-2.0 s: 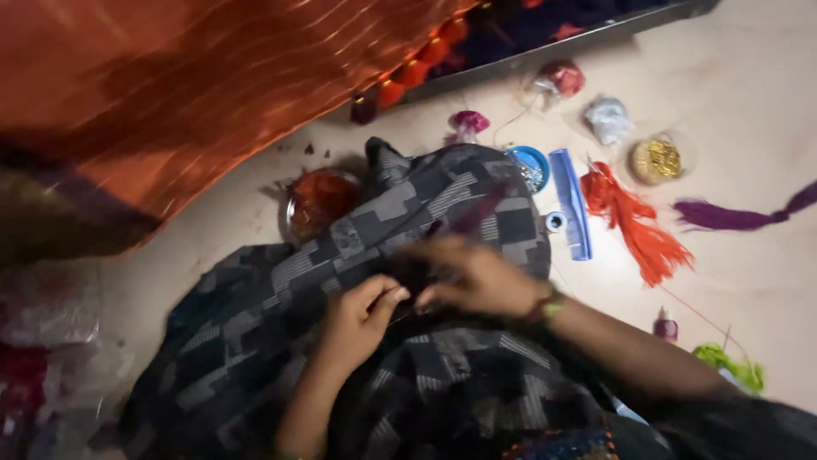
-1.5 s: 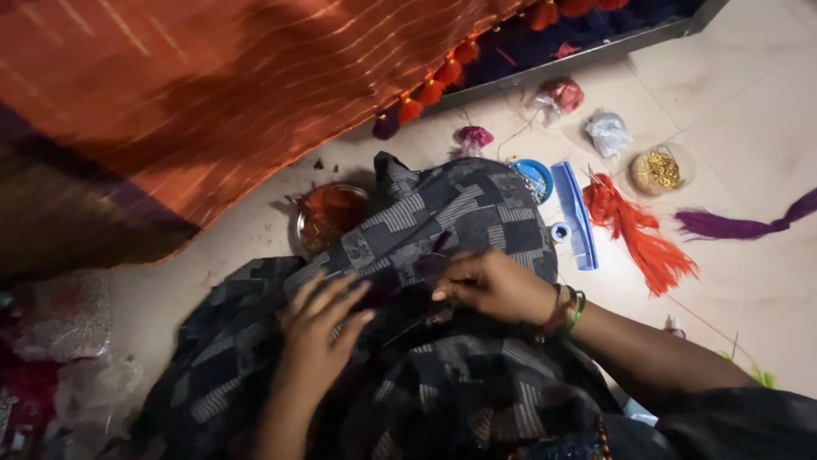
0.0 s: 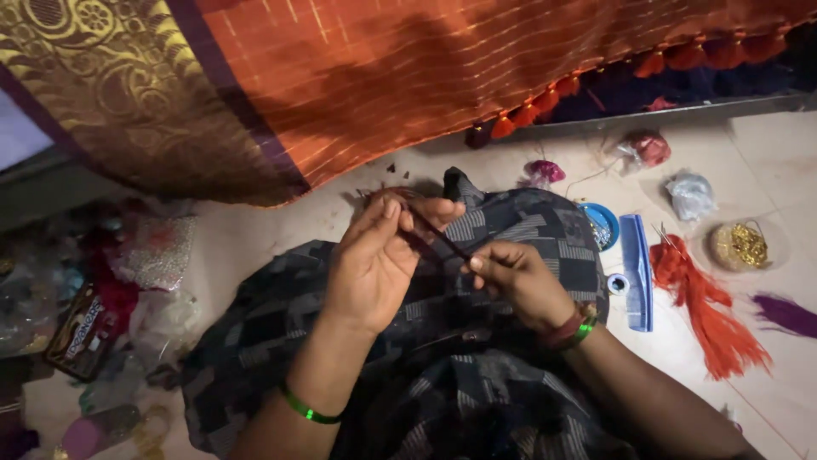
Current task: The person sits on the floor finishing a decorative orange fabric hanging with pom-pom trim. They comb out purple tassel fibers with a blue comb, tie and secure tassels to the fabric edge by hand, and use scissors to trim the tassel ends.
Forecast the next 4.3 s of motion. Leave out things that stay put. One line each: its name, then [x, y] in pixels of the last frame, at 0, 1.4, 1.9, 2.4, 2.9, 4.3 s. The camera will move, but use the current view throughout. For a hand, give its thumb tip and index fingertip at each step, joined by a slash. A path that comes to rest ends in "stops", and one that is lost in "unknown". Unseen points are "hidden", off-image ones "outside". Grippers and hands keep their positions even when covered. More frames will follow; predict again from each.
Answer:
blue comb: [637, 272] [637, 272] [637, 272] [637, 272] [644, 276] [597, 230]
small bunch of purple tassel threads: [440, 236] [465, 216] [471, 240] [546, 245] [569, 249] [528, 274]
left hand: [385, 202]/[399, 224] [443, 229]/[459, 210] [415, 234]/[421, 215] [522, 275]/[513, 274] [550, 268]/[540, 268] [486, 306]/[479, 306]
right hand: [473, 260]/[466, 269] [478, 224]/[463, 227] [530, 237]/[522, 254] [630, 228]/[617, 231] [619, 316]/[647, 304] [605, 286]/[618, 277]

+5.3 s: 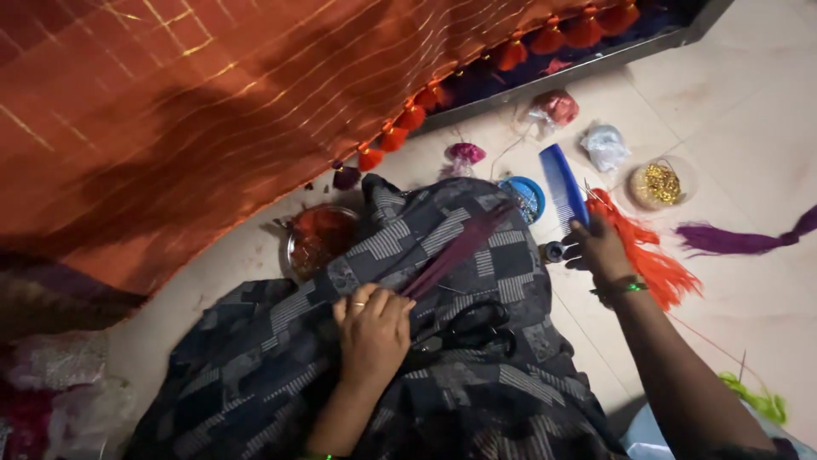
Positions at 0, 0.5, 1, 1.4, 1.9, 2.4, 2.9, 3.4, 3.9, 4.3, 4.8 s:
black-handled scissors: [434, 342] [434, 342] [434, 342] [434, 342] [434, 342] [434, 342] [475, 310] [401, 313] [492, 302] [596, 252] [538, 273]
small bunch of purple tassel threads: [454, 253] [459, 239] [408, 266] [381, 264] [416, 270] [330, 262] [326, 281] [334, 275] [311, 235] [492, 155] [462, 231]
left hand: [410, 303]/[402, 303] [404, 300]/[400, 297] [351, 293]/[345, 290] [342, 283]/[326, 259] [403, 292]/[404, 284] [338, 269]/[330, 269] [316, 266]/[314, 270] [329, 271]/[330, 271] [313, 242]/[307, 245] [467, 162]/[471, 156] [464, 280]/[461, 279]
right hand: [570, 222]/[570, 222] [424, 297]/[411, 259] [468, 250]/[464, 254] [425, 260]/[423, 257] [438, 272]/[434, 265] [523, 333]/[498, 314] [532, 358]/[526, 329] [466, 355]/[468, 342] [541, 350]/[542, 318] [604, 320]/[616, 310] [580, 315]/[557, 331]

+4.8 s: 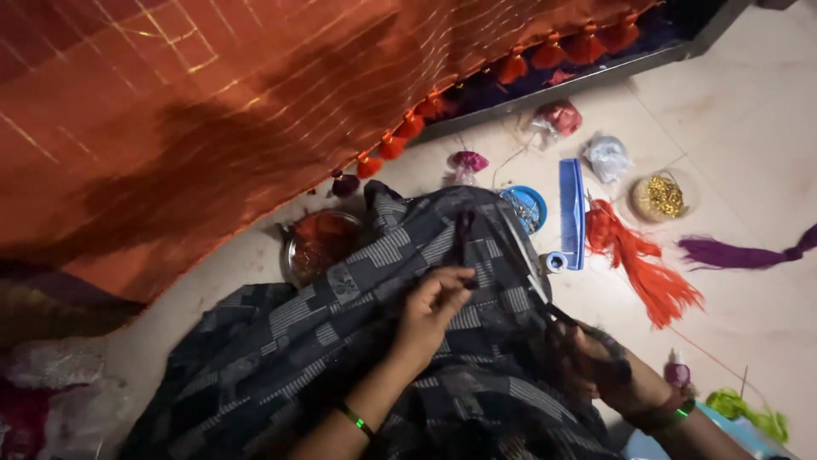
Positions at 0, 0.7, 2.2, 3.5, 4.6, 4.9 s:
black-handled scissors: [539, 289] [513, 285] [430, 344] stops
small bunch of purple tassel threads: [463, 243] [467, 266] [346, 283] hidden [370, 272] [372, 277]
left hand: [464, 292]/[462, 290] [473, 315]/[473, 315] [351, 293]/[344, 292] [410, 362]/[422, 335] [364, 271]/[367, 264] [366, 270]/[368, 264]
right hand: [580, 330]/[557, 346] [565, 307]/[543, 329] [520, 195]/[526, 195] [512, 193]/[509, 181] [388, 294]/[384, 278] [389, 294]/[383, 278]

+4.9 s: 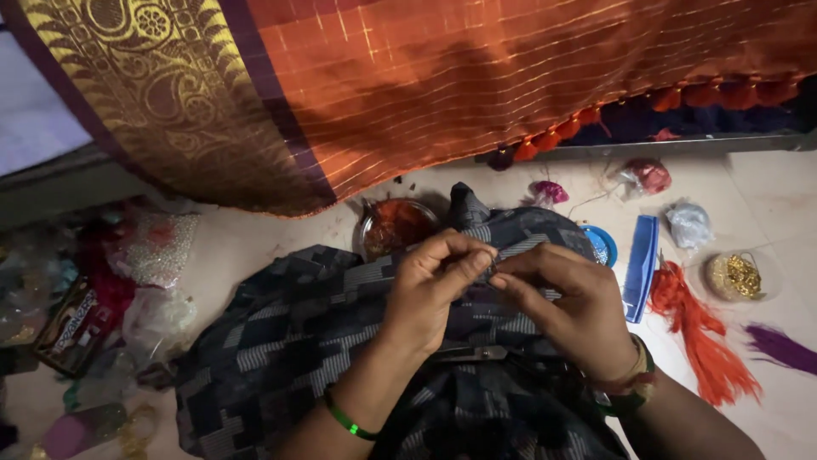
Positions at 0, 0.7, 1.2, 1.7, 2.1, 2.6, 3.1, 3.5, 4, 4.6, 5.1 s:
small bunch of purple tassel threads: [489, 266] [497, 266] [483, 275] [477, 272] [481, 274] [499, 259] [486, 271] [497, 282] [501, 271] [466, 246] [525, 267]
left hand: [483, 258]/[487, 254] [492, 272]/[491, 270] [500, 291]/[500, 277] [493, 287]/[491, 274] [495, 288]/[495, 276] [487, 281]/[490, 265] [487, 287]/[490, 275] [501, 296]/[504, 281] [491, 284]/[494, 284] [451, 239]/[462, 241] [495, 296]/[501, 309]
right hand: [502, 285]/[499, 270] [509, 284]/[508, 264] [511, 276]/[513, 264] [503, 275]/[500, 260] [510, 272]/[501, 254] [532, 242]/[518, 246] [511, 272]/[503, 239] [517, 276]/[513, 274] [519, 265]/[513, 262] [474, 290]/[478, 249] [585, 204]/[579, 200]

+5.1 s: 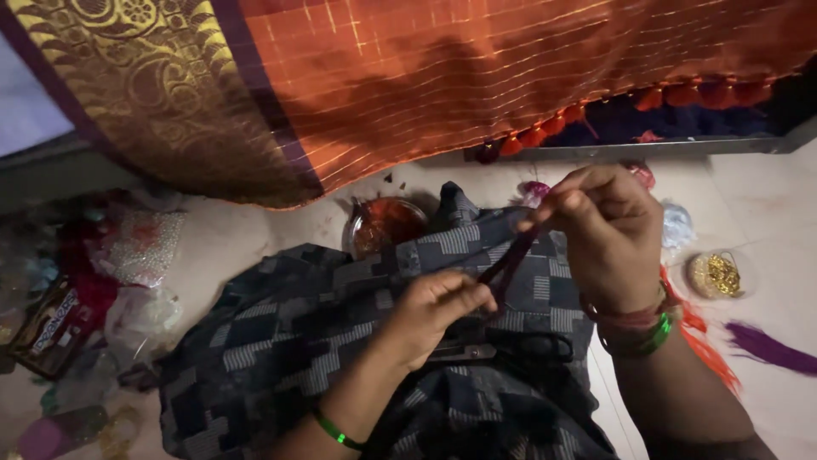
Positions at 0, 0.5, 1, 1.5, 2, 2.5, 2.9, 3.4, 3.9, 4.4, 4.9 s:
blue comb: [624, 264] [624, 264] [624, 264] [624, 264] [624, 264] [627, 272] [629, 268] [547, 272] [575, 255] [541, 261] [646, 239]
small bunch of purple tassel threads: [509, 263] [496, 255] [505, 275] [543, 272] [576, 279] [569, 280] [561, 277] [554, 287] [551, 280] [563, 269] [547, 273]
left hand: [481, 293]/[488, 306] [492, 256]/[492, 236] [499, 283]/[496, 276] [540, 293]/[542, 276] [573, 265]/[579, 263] [551, 286]/[553, 284] [540, 287]/[543, 281] [541, 289]/[541, 284] [536, 293]/[532, 290] stops
right hand: [566, 200]/[560, 196] [518, 248]/[514, 237] [516, 263]/[515, 257] [549, 282]/[545, 270] [591, 295]/[581, 288] [598, 302]/[633, 284] [621, 299]/[642, 291] [581, 325]/[590, 310] [581, 312]/[583, 302] [595, 309]/[604, 302] [610, 286]/[615, 282]

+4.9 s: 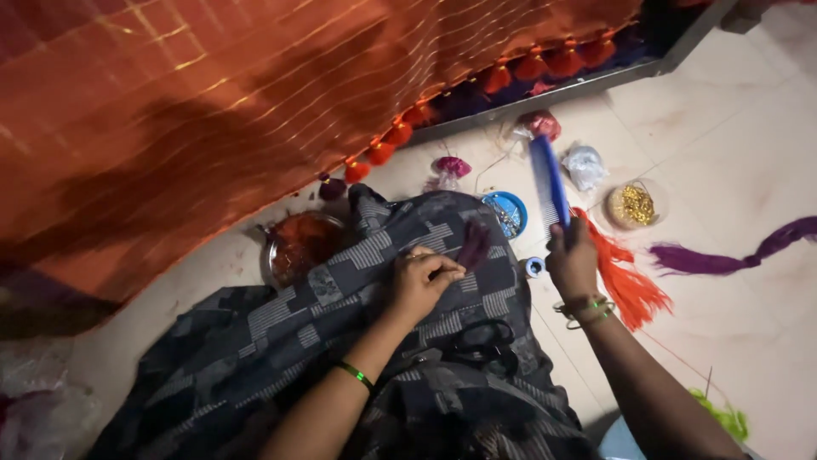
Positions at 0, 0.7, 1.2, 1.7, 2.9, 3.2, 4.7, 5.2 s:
blue comb: [551, 189] [518, 198] [557, 198] [532, 234] stops
small bunch of purple tassel threads: [472, 248] [475, 249] [476, 244] [458, 265] [405, 234] [388, 217] [415, 224] [348, 255]
orange fabric with gold border and tassel trim: [192, 115] [192, 115] [192, 115] [192, 115] [173, 108] [191, 138] [234, 152] [245, 157]
left hand: [461, 273]/[458, 268] [460, 271]/[458, 267] [461, 270]/[458, 264] [457, 276]/[454, 269] [275, 188]/[294, 184] [313, 225]/[322, 210] [360, 239]/[371, 219] [350, 226]/[361, 203]
right hand: [538, 240]/[542, 234] [527, 251]/[531, 247] [567, 232]/[571, 229] [473, 271]/[465, 256] [405, 233]/[402, 218] [388, 199]/[385, 201] [417, 240]/[431, 228] [377, 234]/[377, 224]

